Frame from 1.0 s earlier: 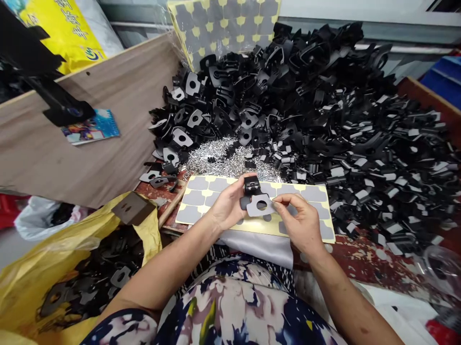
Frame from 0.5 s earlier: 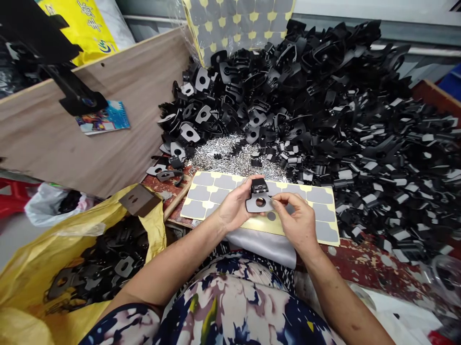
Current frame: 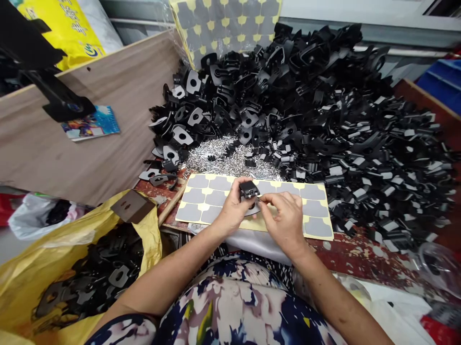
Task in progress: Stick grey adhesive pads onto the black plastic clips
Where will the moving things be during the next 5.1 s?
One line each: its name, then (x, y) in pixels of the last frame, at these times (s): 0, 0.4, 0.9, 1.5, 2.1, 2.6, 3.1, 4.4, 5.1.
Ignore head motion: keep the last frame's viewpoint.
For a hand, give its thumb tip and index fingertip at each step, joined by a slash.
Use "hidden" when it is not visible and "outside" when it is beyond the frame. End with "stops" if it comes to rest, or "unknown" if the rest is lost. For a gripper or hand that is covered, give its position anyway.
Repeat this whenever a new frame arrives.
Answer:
black plastic clip: (249, 194) (237, 198) hidden hidden hidden hidden hidden hidden hidden
black plastic clip: hidden hidden hidden (273, 205) (246, 185) (251, 189) (251, 192) (239, 198) (249, 196)
grey adhesive pad: hidden hidden (263, 188) (263, 188) (263, 188) (267, 209) (255, 202) (248, 209) (245, 213)
left hand: (260, 199)/(250, 182) (250, 196)/(237, 185) unknown
right hand: (262, 200)/(260, 204) (255, 202)/(270, 179) (277, 183)/(271, 183) (286, 186)/(268, 183) (275, 195)/(270, 190) (283, 202)/(283, 203) (267, 196)/(266, 198) (257, 203)/(255, 194) (264, 204)/(260, 204)

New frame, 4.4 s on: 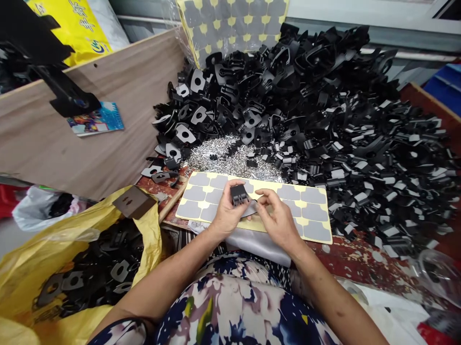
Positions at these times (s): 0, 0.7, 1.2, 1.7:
black plastic clip: (240, 197) (250, 197) (228, 201) (177, 22)
grey adhesive pad: (249, 209) (245, 213) (229, 216) hidden
small round grey pad cutout: hidden (255, 213) (262, 215) (268, 216)
left hand: (254, 200)/(243, 186) (254, 202)/(253, 196) (240, 205)/(237, 204) (205, 109)/(205, 104)
right hand: (258, 203)/(256, 194) (264, 205)/(260, 205) (265, 209)/(264, 208) (275, 175)/(273, 174)

